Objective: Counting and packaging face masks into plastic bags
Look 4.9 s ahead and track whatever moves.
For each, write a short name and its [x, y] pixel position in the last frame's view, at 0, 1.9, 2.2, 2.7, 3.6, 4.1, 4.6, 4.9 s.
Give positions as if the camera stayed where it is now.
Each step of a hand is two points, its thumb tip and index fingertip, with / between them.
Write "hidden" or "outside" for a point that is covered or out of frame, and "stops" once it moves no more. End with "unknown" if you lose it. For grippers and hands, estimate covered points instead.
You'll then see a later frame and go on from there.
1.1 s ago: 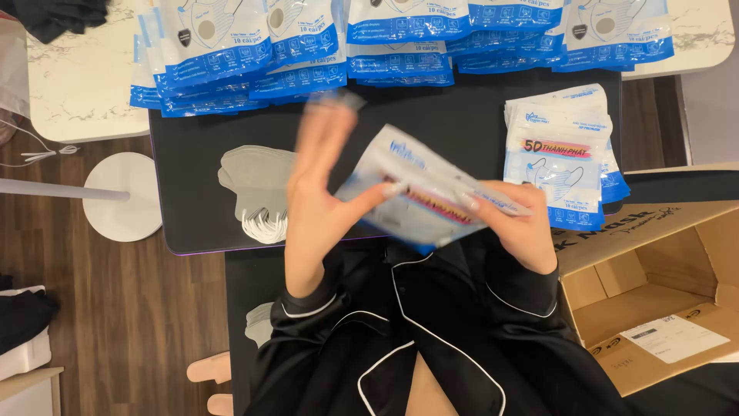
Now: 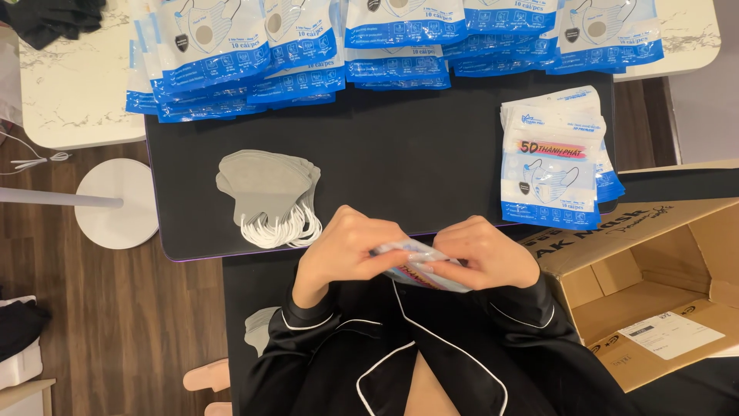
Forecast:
blue and white plastic mask bag: [418, 263] hidden outside hidden hidden hidden hidden hidden
small bunch of grey face masks: [268, 185] [268, 185] [268, 185] [267, 184] [378, 124] [390, 127] stops
left hand: [412, 252]/[398, 258] outside outside/[224, 401] [252, 181]/[229, 194] [353, 118]/[351, 120] [312, 152]/[298, 140] [243, 170]/[226, 187] [222, 175]/[223, 188]
right hand: [425, 263]/[460, 270] [402, 122]/[412, 103] [415, 119]/[404, 106] [416, 110]/[401, 104] [444, 106]/[399, 104] [411, 117]/[403, 113] stops

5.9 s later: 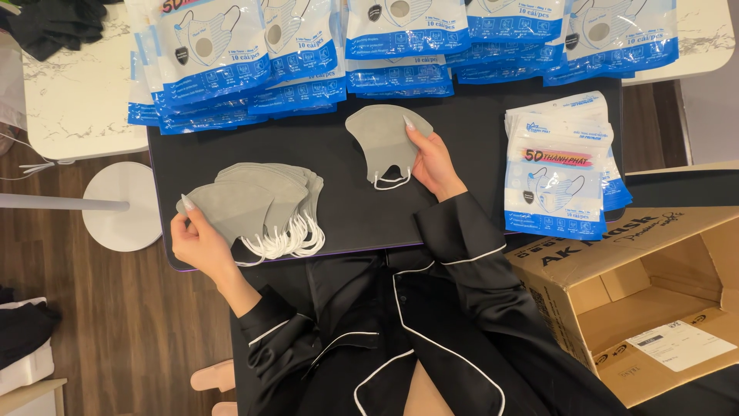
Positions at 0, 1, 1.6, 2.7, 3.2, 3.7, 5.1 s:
grey face mask: [227, 211] [219, 209] [357, 138] hidden hidden hidden hidden
grey face mask: [268, 194] [268, 194] [268, 194] [268, 194] [256, 197] [246, 202] [372, 132]
left hand: [186, 206]/[194, 208] [196, 210]/[175, 200] [343, 143]/[321, 129] [245, 199]/[225, 216] [238, 195]/[231, 214] [223, 199]/[225, 216] [367, 151]/[357, 149]

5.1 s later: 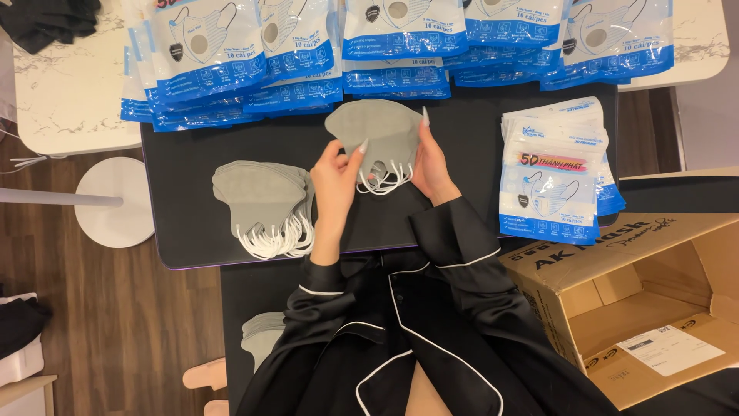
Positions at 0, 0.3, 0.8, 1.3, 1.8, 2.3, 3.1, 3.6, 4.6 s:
grey face mask: [261, 196] [261, 196] [261, 196] [261, 196] [258, 192] [229, 198] [321, 138] [381, 138] hidden
left hand: [367, 149]/[356, 147] [377, 152]/[360, 147] [367, 157]/[344, 114] [357, 150]/[345, 121] [240, 179]/[214, 195] [204, 186]/[205, 209] [293, 147]/[286, 129] [361, 137]/[353, 127] [382, 184]/[363, 154]
right hand: [418, 123]/[398, 123] [403, 132]/[397, 127] [403, 137]/[395, 134] [402, 138]/[395, 135] [405, 127]/[402, 124] [402, 128]/[398, 125] [404, 131]/[398, 127] [417, 127]/[400, 123] [410, 125]/[402, 127]

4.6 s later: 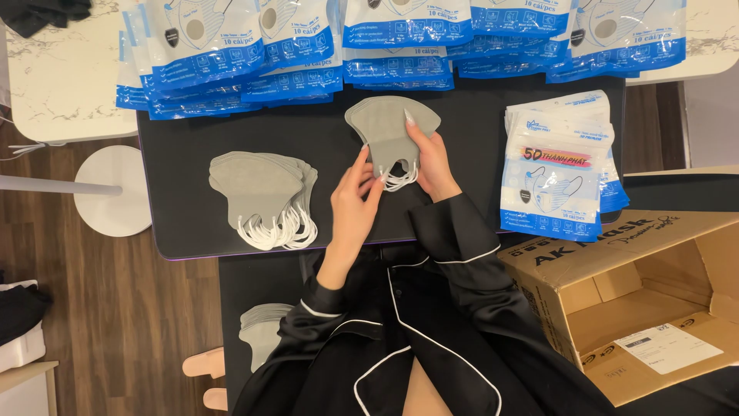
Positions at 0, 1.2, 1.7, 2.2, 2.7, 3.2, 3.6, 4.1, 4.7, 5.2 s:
grey face mask: [257, 186] [235, 194] [232, 194] [213, 198] [303, 142] [379, 135] hidden hidden hidden hidden
grey face mask: hidden hidden hidden [255, 187] [255, 187] [255, 187] [255, 187] [255, 187] [242, 184] [214, 181]
left hand: [383, 178]/[364, 148] [225, 185]/[217, 203] [213, 191]/[214, 212] [200, 198]/[198, 213] [290, 167]/[276, 157] [369, 143]/[350, 134] [386, 137]/[364, 126] [249, 171]/[207, 174] [216, 183]/[215, 195] [187, 190]/[181, 184]
right hand: [413, 119]/[404, 121] [405, 122]/[398, 122] [404, 123]/[398, 123] [404, 123]/[398, 124] [404, 125]/[397, 125] [425, 117]/[403, 119] [402, 128]/[398, 127] stops

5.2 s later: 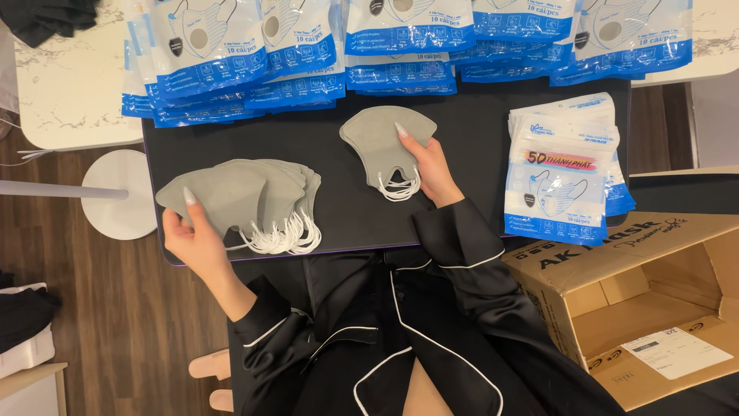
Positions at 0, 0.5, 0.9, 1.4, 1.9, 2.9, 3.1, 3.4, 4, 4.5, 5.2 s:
grey face mask: [214, 198] [219, 190] [251, 174] [355, 146] [380, 144] hidden hidden hidden hidden hidden hidden
grey face mask: hidden hidden hidden [260, 194] [260, 194] [260, 194] [256, 193] [240, 196] [219, 196] [200, 196] [349, 145]
left hand: [190, 198]/[184, 192] [209, 201]/[153, 192] [236, 183]/[234, 189] [340, 146]/[335, 147] [363, 143]/[349, 148] [249, 177]/[207, 193] [244, 179]/[222, 202] [215, 188]/[214, 208] [195, 188]/[211, 203] [180, 191]/[161, 183] [341, 150]/[316, 131]

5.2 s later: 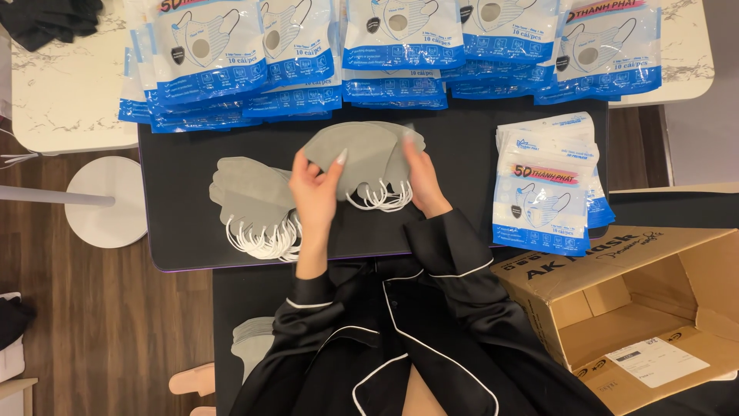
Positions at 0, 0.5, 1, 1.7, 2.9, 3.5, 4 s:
grey face mask: [254, 193] [254, 193] [257, 195] [209, 197] [332, 152] [367, 144] hidden
left hand: [340, 158]/[316, 140] [346, 158]/[310, 135] [251, 193]/[219, 209] [193, 197]/[175, 215] [315, 168]/[302, 155] [352, 148]/[335, 145] [264, 168]/[236, 163]
right hand: [406, 136]/[404, 138] [391, 150]/[392, 140] [388, 152]/[390, 141] [388, 151]/[390, 141] [390, 153]/[390, 144] [402, 145]/[395, 138] [393, 148]/[392, 139]

